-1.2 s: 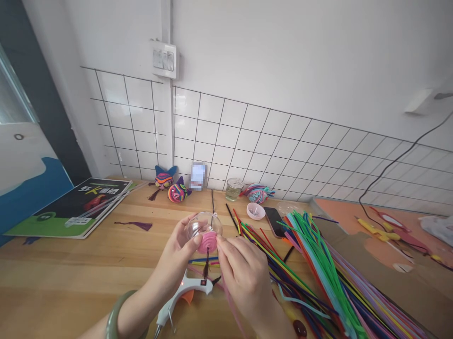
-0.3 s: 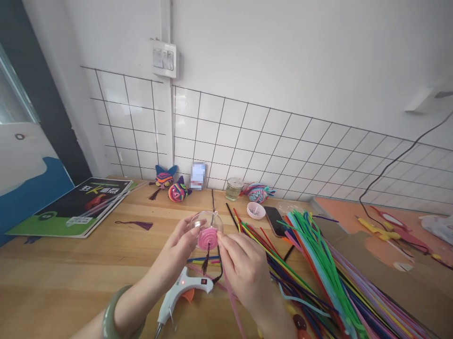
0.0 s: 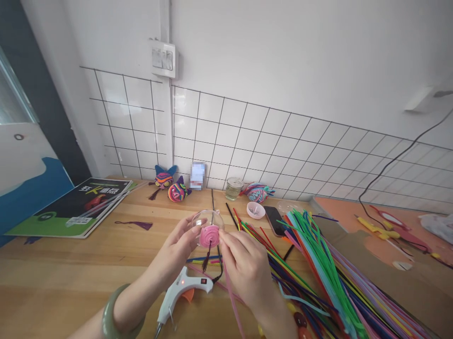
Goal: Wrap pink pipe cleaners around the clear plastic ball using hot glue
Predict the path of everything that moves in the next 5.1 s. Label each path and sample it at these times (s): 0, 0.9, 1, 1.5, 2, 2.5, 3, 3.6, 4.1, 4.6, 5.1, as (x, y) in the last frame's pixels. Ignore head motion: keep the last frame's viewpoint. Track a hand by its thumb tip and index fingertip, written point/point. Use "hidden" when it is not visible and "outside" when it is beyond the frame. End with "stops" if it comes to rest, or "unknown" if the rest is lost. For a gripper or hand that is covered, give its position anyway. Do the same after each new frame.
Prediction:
clear plastic ball with tassel: (208, 229) (199, 226) (196, 222) (178, 210) (183, 233) (186, 224) (176, 214) stops
pink pipe cleaner: (212, 237) (211, 232) (207, 229) (175, 217) (178, 245) (198, 232) (193, 222) (195, 225) stops
white hot glue gun: (180, 288) (180, 288) (180, 288) (177, 289) (208, 259) (255, 214) (230, 224) (226, 228) stops
left hand: (201, 222)/(203, 214) (204, 225)/(197, 212) (200, 222)/(196, 210) (166, 208)/(180, 197) (166, 235)/(189, 208) (192, 225)/(188, 204) (189, 217)/(175, 197) (191, 217)/(177, 198) stops
right hand: (224, 238)/(216, 236) (231, 231)/(224, 225) (237, 226)/(230, 223) (191, 287)/(198, 287) (199, 254)/(197, 258) (257, 216)/(253, 217) (231, 231)/(230, 223) (225, 236)/(226, 225) stops

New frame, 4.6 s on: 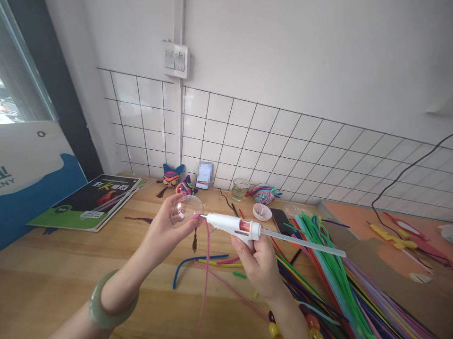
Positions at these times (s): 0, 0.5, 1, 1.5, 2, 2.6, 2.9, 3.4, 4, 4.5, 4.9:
clear plastic ball with tassel: (187, 214) (187, 214) (187, 214) (187, 215) (187, 215) (188, 215) (188, 215) (188, 215) (189, 212) (173, 205) (191, 214)
pink pipe cleaner: (205, 224) (204, 224) (205, 224) (205, 225) (204, 225) (205, 225) (205, 225) (205, 224) (199, 219) (185, 208) (198, 218)
white hot glue gun: (235, 228) (235, 228) (236, 228) (236, 229) (235, 229) (236, 228) (235, 228) (240, 224) (253, 215) (228, 282) (219, 285)
left hand: (200, 216)/(188, 197) (200, 217)/(189, 197) (200, 216)/(189, 197) (200, 217)/(189, 197) (200, 217)/(189, 197) (200, 217)/(188, 197) (200, 216)/(188, 198) (200, 215)/(188, 198) (197, 210)/(190, 198) (183, 200)/(177, 190) (195, 209)/(194, 199)
right hand: (233, 237)/(234, 226) (234, 237)/(234, 226) (234, 237)/(234, 225) (234, 237)/(234, 226) (235, 237)/(234, 225) (234, 237)/(234, 225) (235, 237)/(235, 226) (239, 233)/(237, 226) (259, 219)/(249, 234) (227, 273)/(237, 281) (222, 250)/(222, 254)

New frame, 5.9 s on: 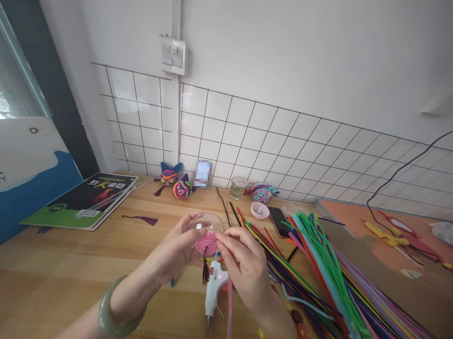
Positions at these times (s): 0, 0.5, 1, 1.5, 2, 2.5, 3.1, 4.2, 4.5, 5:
clear plastic ball with tassel: (207, 234) (207, 235) (206, 235) (208, 239) (208, 241) (207, 243) (208, 245) (209, 242) (209, 243) (211, 245)
pink pipe cleaner: (209, 245) (210, 245) (210, 246) (211, 248) (211, 251) stops
left hand: (210, 228)/(204, 216) (212, 227)/(207, 217) (212, 226)/(208, 218) (212, 228)/(208, 219) (212, 234)/(214, 226) (213, 237)/(213, 227) (214, 240)/(215, 230) (213, 238)/(213, 228) (213, 238)/(214, 228) (214, 239)/(216, 231)
right hand: (224, 241)/(212, 235) (226, 242)/(212, 234) (226, 243)/(213, 235) (228, 244)/(213, 237) (225, 246)/(211, 239) stops

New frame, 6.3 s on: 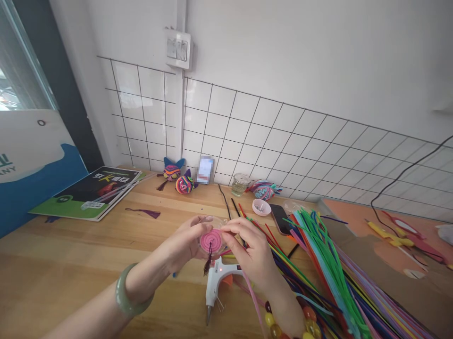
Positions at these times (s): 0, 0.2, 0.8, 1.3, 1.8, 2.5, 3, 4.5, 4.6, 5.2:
clear plastic ball with tassel: (212, 236) (210, 233) (209, 229) (209, 227) (210, 227) (211, 228) (212, 227) (213, 227) (213, 228) (209, 224)
pink pipe cleaner: (213, 240) (212, 237) (210, 232) (209, 230) (210, 231) (211, 232) (212, 231) (212, 233) stops
left hand: (217, 226)/(214, 220) (214, 223)/(212, 216) (210, 217)/(209, 209) (205, 216)/(210, 208) (207, 216)/(211, 210) (208, 218)/(208, 210) (208, 216)/(212, 211) (209, 217)/(217, 211) (208, 217)/(218, 212) (206, 219)/(209, 207)
right hand: (225, 233)/(218, 233) (226, 232)/(218, 231) (226, 234)/(218, 231) (224, 236)/(216, 228) (221, 237)/(215, 228) (223, 236)/(214, 226) (224, 236)/(214, 225) (225, 237)/(220, 231) (226, 237)/(220, 230) (229, 239)/(217, 222)

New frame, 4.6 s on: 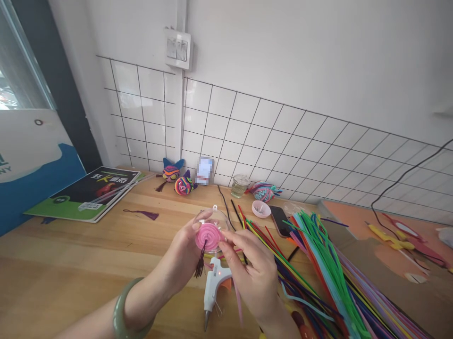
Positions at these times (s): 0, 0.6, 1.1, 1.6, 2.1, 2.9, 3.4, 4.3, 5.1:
left hand: (207, 220)/(216, 215) (204, 223)/(207, 210) (206, 224)/(202, 204) (212, 226)/(204, 204) (210, 226)/(203, 205) (211, 224)/(205, 206) (209, 221)/(206, 206) (206, 220)/(209, 208) (207, 220)/(209, 211)
right hand: (224, 242)/(218, 235) (227, 244)/(215, 226) (229, 243)/(216, 224) (231, 240)/(219, 226) (229, 240)/(220, 226) (231, 241)/(218, 228) (229, 240)/(217, 224) (230, 237)/(220, 228) (232, 238)/(222, 230)

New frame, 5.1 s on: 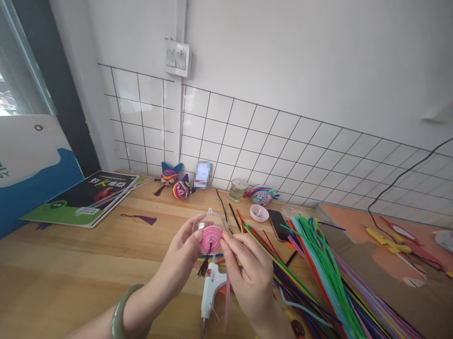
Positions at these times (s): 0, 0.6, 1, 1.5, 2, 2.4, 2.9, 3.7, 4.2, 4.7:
clear plastic ball with tassel: (210, 234) (214, 231) (215, 230) (212, 236) (207, 235) (207, 233) (209, 232) (210, 234) (210, 234) (185, 206)
pink pipe cleaner: (213, 240) (218, 237) (219, 237) (213, 243) (209, 241) (207, 238) (210, 239) (211, 242) (211, 240) (187, 208)
left hand: (204, 225)/(207, 215) (208, 227)/(210, 215) (202, 222)/(211, 214) (210, 229)/(207, 221) (208, 226)/(210, 216) (206, 224)/(209, 215) (210, 226)/(211, 218) (211, 228)/(209, 215) (212, 228)/(207, 215) (186, 202)/(187, 193)
right hand: (228, 243)/(218, 235) (232, 239)/(223, 232) (233, 238)/(224, 232) (226, 241)/(218, 234) (224, 241)/(216, 237) (227, 242)/(214, 233) (229, 240)/(217, 232) (224, 241)/(216, 227) (233, 238)/(226, 225) (228, 249)/(235, 262)

